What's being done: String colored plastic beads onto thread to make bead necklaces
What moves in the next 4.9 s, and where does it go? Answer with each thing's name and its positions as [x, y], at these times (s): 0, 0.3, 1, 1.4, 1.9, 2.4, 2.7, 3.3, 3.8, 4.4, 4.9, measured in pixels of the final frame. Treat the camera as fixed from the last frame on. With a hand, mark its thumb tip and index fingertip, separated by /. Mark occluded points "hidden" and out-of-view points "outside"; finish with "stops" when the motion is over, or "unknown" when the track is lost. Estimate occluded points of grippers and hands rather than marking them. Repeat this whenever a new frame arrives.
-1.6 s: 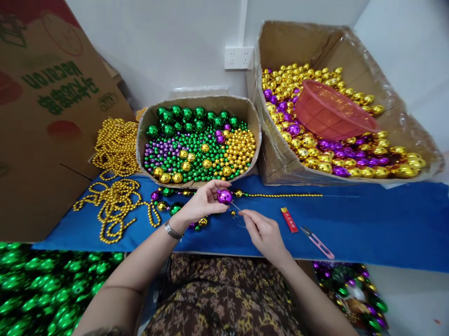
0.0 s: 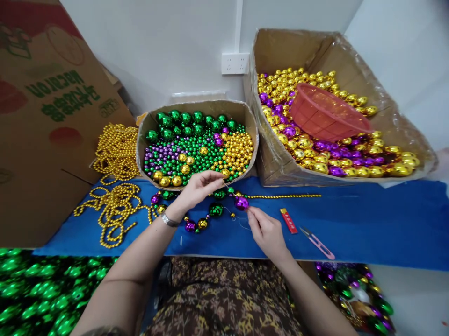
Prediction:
small green bead: [230, 190] [236, 193] [233, 194] [233, 194] [232, 195] [229, 193] [232, 199] [230, 200] [239, 201] [231, 201] [231, 201]
large gold bead: hidden hidden [216, 174] [215, 179] [214, 177] [219, 182] [219, 189] [221, 193] [233, 192] [223, 193] [222, 193]
left hand: [221, 180]/[223, 176] [215, 175]/[216, 172] [215, 172]/[218, 169] [215, 174]/[218, 171] [213, 174]/[215, 170] [223, 185]/[221, 175] [223, 190]/[217, 180] [227, 195]/[222, 188] [194, 160]/[196, 158] [184, 149]/[185, 146] [205, 176]/[206, 173]

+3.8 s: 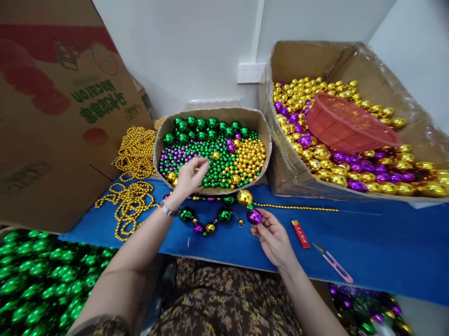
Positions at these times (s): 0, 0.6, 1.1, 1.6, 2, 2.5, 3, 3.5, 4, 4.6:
long beading needle: [246, 202] [238, 202] [237, 201] [237, 201] [248, 210] [266, 207] [326, 201] [388, 195] [402, 194] [290, 192]
multicolored bead necklace strand: [203, 213] [203, 213] [203, 213] [203, 213] [203, 213] [203, 213] [200, 215] [199, 216] [195, 209] [191, 213]
large purple bead: [254, 217] [247, 216] [249, 217] [249, 216] [256, 222] [255, 222] hidden hidden hidden [224, 214]
small green bead: [250, 207] [241, 207] [241, 207] [241, 206] [252, 218] [253, 221] [253, 225] [253, 228] [244, 222] [232, 215]
large gold bead: [244, 198] [234, 198] [233, 197] [233, 198] [249, 213] [246, 215] [242, 217] [239, 220] stops
small purple bead: hidden hidden [219, 180] [221, 182] [232, 198] [247, 218] [263, 240] [248, 226] stops
left hand: [207, 164]/[209, 161] [198, 152]/[199, 150] [218, 179]/[219, 177] [219, 180]/[221, 181] [245, 205]/[245, 203] [265, 197]/[268, 194] [276, 247]/[274, 238] [254, 232]/[254, 217] [228, 215]/[233, 208] [233, 190]/[232, 190]
right hand: [258, 220]/[255, 210] [253, 220]/[251, 210] [256, 221]/[254, 210] [257, 221]/[254, 210] [262, 226]/[257, 215] [264, 219]/[257, 212] [303, 214]/[292, 209] [349, 204]/[345, 199] [351, 207]/[343, 203] [282, 220]/[276, 208]

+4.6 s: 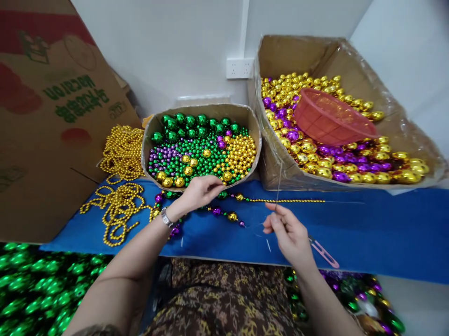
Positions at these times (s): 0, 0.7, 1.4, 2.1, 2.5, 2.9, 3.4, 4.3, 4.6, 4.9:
long beading needle: [279, 187] [252, 190] [236, 198] [244, 203] [237, 219] [231, 233] [230, 236] [232, 238] [233, 235] [229, 215]
extra-large green bead: hidden hidden [218, 179] [216, 211] [226, 231] [213, 217] [205, 217] [214, 224] [215, 219] [233, 225]
left hand: [224, 187]/[223, 188] [185, 129]/[176, 131] [214, 171]/[216, 164] [215, 201]/[222, 197] [227, 222]/[231, 216] [207, 204]/[217, 207] [199, 203]/[210, 207] [217, 221]/[216, 210] [217, 215]/[216, 206] [219, 212]/[222, 197]
right hand: [272, 214]/[266, 203] [257, 214]/[249, 206] [248, 222]/[241, 213] [255, 231]/[248, 221] [252, 246]/[244, 237] [249, 258]/[240, 247] [247, 259]/[238, 249] [243, 254]/[234, 246] [242, 249]/[234, 241] [246, 243]/[239, 238]

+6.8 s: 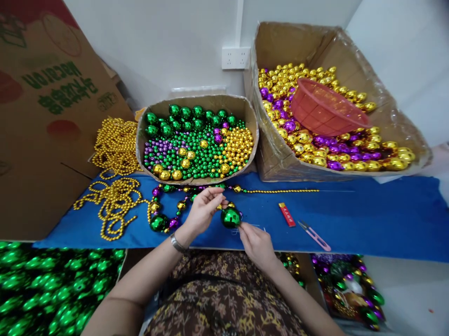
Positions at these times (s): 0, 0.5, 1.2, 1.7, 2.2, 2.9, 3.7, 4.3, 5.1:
long beading needle: [227, 207] [235, 207] [233, 192] [230, 191] [227, 194] [232, 187] stops
extra-large green bead: [231, 217] [235, 220] [239, 226] stops
small gold bead: [224, 204] [232, 212] hidden hidden hidden hidden hidden hidden hidden
large purple bead: [218, 138] [218, 138] [218, 131] [219, 165] [218, 171] [237, 203] stops
left hand: [223, 196]/[223, 189] [228, 197]/[236, 198] [222, 141]/[224, 133] [216, 157]/[220, 157] [216, 166]/[216, 163] [221, 172]/[223, 164] [207, 165]/[212, 163] [217, 163]/[218, 161] [218, 169]/[222, 167]
right hand: [241, 227]/[236, 228] [241, 218]/[237, 208] [238, 209]/[232, 208] [239, 214]/[232, 212] [239, 215]/[231, 215] [240, 214]/[235, 214] [241, 216]/[235, 218] stops

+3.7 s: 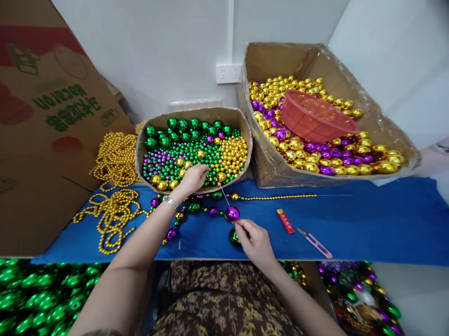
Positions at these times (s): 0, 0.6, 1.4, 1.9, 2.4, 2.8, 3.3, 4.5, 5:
long beading needle: [226, 199] [225, 198] [226, 199] [231, 200] hidden hidden hidden [351, 223] [351, 223]
extra-large green bead: [235, 237] [235, 237] [235, 237] [235, 237] [235, 237] hidden hidden [255, 219] [255, 222]
large purple bead: [232, 214] [232, 213] [234, 213] [238, 212] [265, 215] [263, 217] [262, 219] [267, 209] [265, 212]
small green bead: hidden [214, 173] [214, 181] [222, 186] hidden hidden hidden hidden hidden
left hand: [204, 174]/[210, 171] [213, 172]/[215, 170] [213, 177]/[217, 176] [222, 181]/[226, 180] [267, 207]/[268, 208] [271, 211]/[272, 214] [268, 210]/[266, 214] [269, 191]/[265, 195] [264, 189]/[261, 192]
right hand: [237, 224]/[232, 226] [237, 223]/[233, 226] [240, 223]/[234, 225] [244, 221]/[238, 221] [260, 219]/[257, 219] [276, 210]/[272, 205] [335, 189]/[329, 193] unknown

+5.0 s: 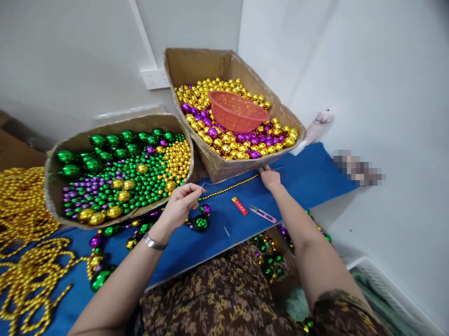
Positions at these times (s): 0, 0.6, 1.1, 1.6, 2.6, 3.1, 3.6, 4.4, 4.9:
multicolored bead necklace strand: [144, 229] [133, 236] [126, 241] [129, 240] [82, 270] [108, 263] [131, 243] stops
extra-large green bead: [201, 223] [192, 228] [190, 235] [189, 234] [182, 234] [192, 240] [191, 242] [184, 249] [185, 248]
large purple bead: [206, 210] [194, 212] [189, 218] hidden hidden hidden [196, 227] [188, 235] [189, 242]
left hand: [203, 189]/[204, 192] [204, 193]/[205, 196] [195, 194]/[195, 199] [207, 209]/[208, 214] [203, 200]/[202, 205] [211, 214]/[208, 218] [207, 212]/[208, 211] [194, 207]/[197, 208] [196, 230]/[202, 204]
right hand: [263, 172]/[260, 171] [218, 196]/[210, 182] [209, 196]/[195, 185] [197, 196]/[187, 188] [173, 110]/[190, 143] [95, 152]/[126, 176] unknown

